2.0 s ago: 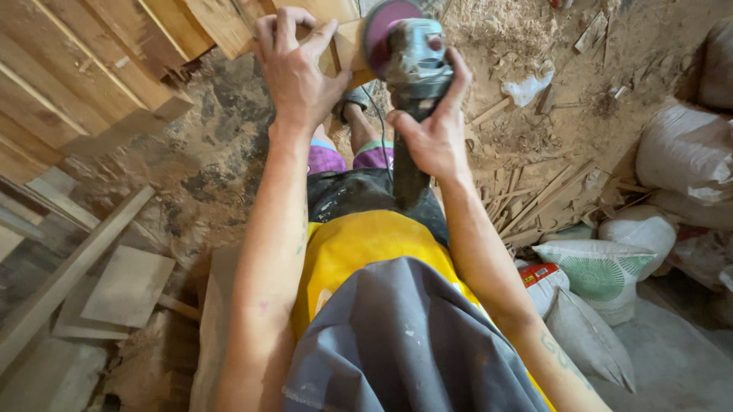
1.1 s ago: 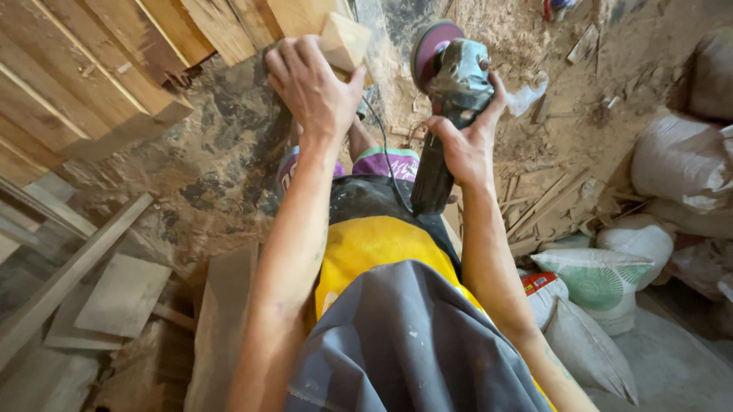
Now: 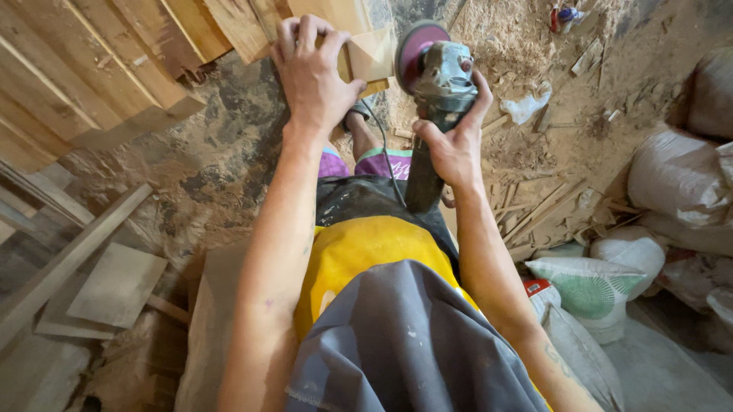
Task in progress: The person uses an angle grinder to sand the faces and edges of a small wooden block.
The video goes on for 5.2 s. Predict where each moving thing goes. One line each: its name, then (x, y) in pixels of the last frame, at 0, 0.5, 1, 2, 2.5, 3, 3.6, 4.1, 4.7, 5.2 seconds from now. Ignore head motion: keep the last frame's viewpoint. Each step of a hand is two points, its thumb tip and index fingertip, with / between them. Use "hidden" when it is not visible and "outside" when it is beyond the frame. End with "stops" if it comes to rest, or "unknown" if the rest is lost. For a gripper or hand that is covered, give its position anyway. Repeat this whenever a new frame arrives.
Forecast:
angle grinder with sanding disc: (441, 105) (444, 111) (459, 105) (444, 104) (447, 104) (443, 101) (458, 131) (463, 140) (478, 107) (466, 71)
small pyramid-shaped wooden block: (370, 55) (371, 57) (368, 47) (372, 55) (371, 55) (368, 54) (366, 49) (396, 49) (353, 29) (331, 30)
left hand: (362, 80)/(347, 39) (360, 83)/(348, 40) (379, 81)/(339, 37) (361, 81)/(352, 39) (362, 81)/(352, 37) (357, 81)/(349, 34) (357, 73)/(354, 34) (390, 71)/(394, 39) (357, 53)/(339, 21) (330, 58)/(313, 20)
right hand: (420, 125)/(476, 66) (425, 129)/(480, 75) (437, 128)/(497, 77) (422, 124)/(478, 64) (427, 120)/(482, 63) (425, 119)/(482, 62) (458, 140)/(452, 111) (459, 138)/(455, 113) (486, 85)/(484, 58) (465, 72)/(453, 59)

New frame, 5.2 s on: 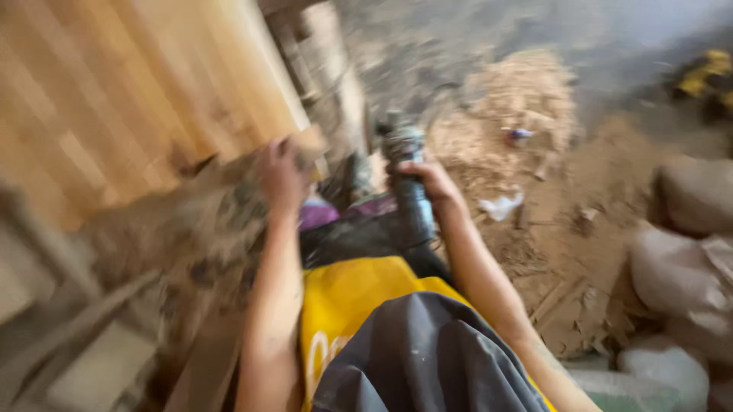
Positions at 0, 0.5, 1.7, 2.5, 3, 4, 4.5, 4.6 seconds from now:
angle grinder with sanding disc: (405, 169) (389, 180) (389, 185) (404, 188) (396, 193) (394, 189) (406, 188) (404, 186)
small pyramid-shaped wooden block: (306, 145) (324, 147) (328, 153) (326, 159) (334, 158) (331, 154) (323, 154) (323, 156)
left hand: (306, 163)/(293, 140) (320, 167)/(311, 136) (318, 169)/(314, 143) (328, 176)/(311, 150) (325, 177)/(324, 148) (323, 171)/(324, 147) (326, 169)/(303, 136) (330, 176)/(306, 150)
right hand: (403, 169)/(396, 163) (387, 181)/(380, 169) (383, 183)/(382, 167) (399, 189)/(400, 173) (389, 192)/(385, 178) (387, 186)/(385, 172) (401, 186)/(404, 171) (398, 185)/(401, 169)

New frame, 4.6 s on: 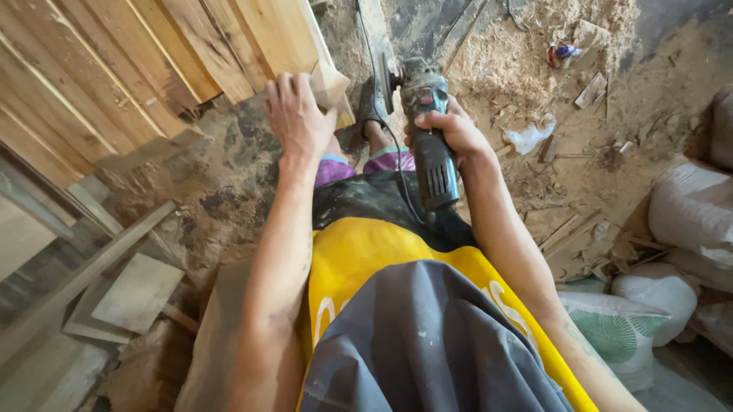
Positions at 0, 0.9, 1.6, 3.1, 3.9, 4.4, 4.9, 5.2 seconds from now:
angle grinder with sanding disc: (428, 124) (409, 129) (413, 129) (424, 137) (415, 122) (412, 122) (425, 146) (449, 131)
small pyramid-shaped wooden block: (329, 85) (335, 86) (345, 89) (340, 87) (351, 90) (347, 88) (341, 86) (326, 103)
left hand: (338, 110)/(306, 77) (333, 108)/(327, 75) (328, 104)/(333, 78) (338, 110)/(329, 70) (338, 107)/(341, 78) (339, 102)/(339, 75) (342, 108)/(330, 68) (324, 88)/(325, 89)
right hand: (421, 122)/(424, 100) (402, 123)/(400, 103) (405, 124)/(404, 101) (418, 133)/(417, 111) (410, 121)/(408, 99) (405, 116)/(403, 96) (418, 139)/(414, 125) (445, 124)/(438, 113)

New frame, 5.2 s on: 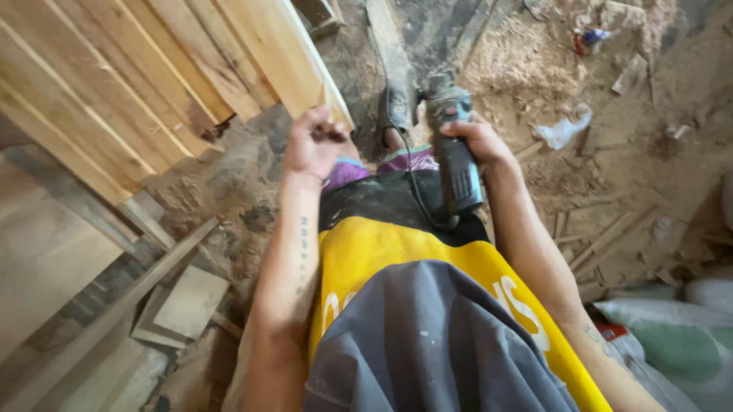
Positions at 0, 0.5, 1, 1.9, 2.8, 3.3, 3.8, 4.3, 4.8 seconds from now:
angle grinder with sanding disc: (451, 135) (464, 112) (463, 102) (439, 176) (488, 166) (471, 124) (394, 115) (387, 108) (386, 108)
small pyramid-shaped wooden block: (326, 119) (340, 88) hidden hidden hidden hidden hidden hidden hidden
small pyramid-shaped wooden block: hidden hidden hidden outside (246, 46) (310, 70) (333, 77) stops
left hand: (323, 105)/(325, 106) (321, 85)/(342, 87) outside outside (237, 56)/(229, 35) (313, 97)/(283, 54) (337, 102)/(316, 59) (333, 98)/(315, 63) (331, 96)/(314, 60)
right hand: (446, 128)/(440, 118) (465, 107)/(446, 113) (467, 91)/(450, 84) (445, 194)/(438, 150) (497, 208)/(482, 140) (454, 152)/(472, 94) (386, 143)/(413, 70) (379, 133)/(408, 65) (379, 133)/(408, 66)

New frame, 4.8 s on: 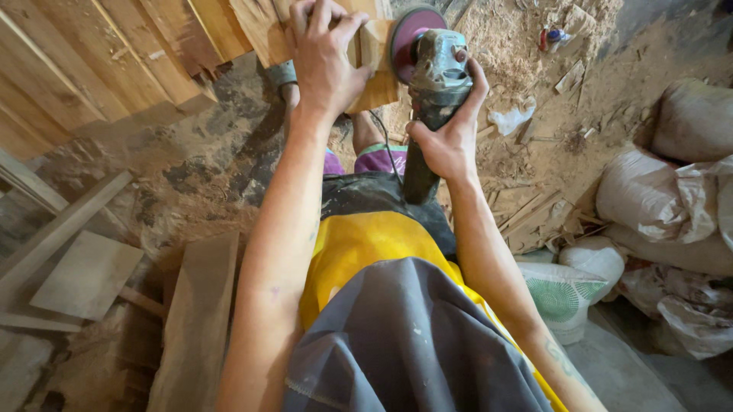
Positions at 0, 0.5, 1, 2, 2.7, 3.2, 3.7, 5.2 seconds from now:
angle grinder with sanding disc: (435, 98) (433, 94) (439, 95) (460, 111) (431, 101) (430, 98) (433, 99) (436, 94)
right hand: (418, 122)/(475, 60) (419, 120)/(478, 56) (421, 120)/(482, 60) (438, 126)/(503, 72) (413, 124)/(471, 62) (413, 120)/(474, 59) (416, 124)/(478, 65) (414, 118)/(477, 51)

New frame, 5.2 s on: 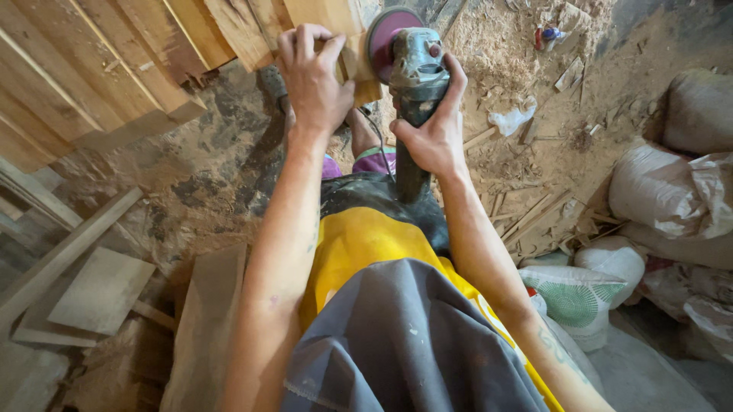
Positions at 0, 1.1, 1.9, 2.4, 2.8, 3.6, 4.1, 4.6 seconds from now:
angle grinder with sanding disc: (417, 97) (446, 110) (424, 99) (422, 99) (408, 95) (431, 107) (433, 103) (403, 95)
left hand: (348, 80)/(342, 41) (337, 77)/(338, 28) (348, 79)/(333, 36) (346, 78)/(334, 40) (345, 76)/(336, 40) (353, 81)/(333, 50) (337, 82)/(329, 25) (340, 76)/(328, 31)
right hand: (399, 121)/(452, 53) (426, 122)/(480, 66) (407, 123)/(460, 57) (405, 119)/(454, 55) (396, 118)/(444, 50) (412, 120)/(467, 61) (415, 123)/(473, 64) (388, 119)/(437, 52)

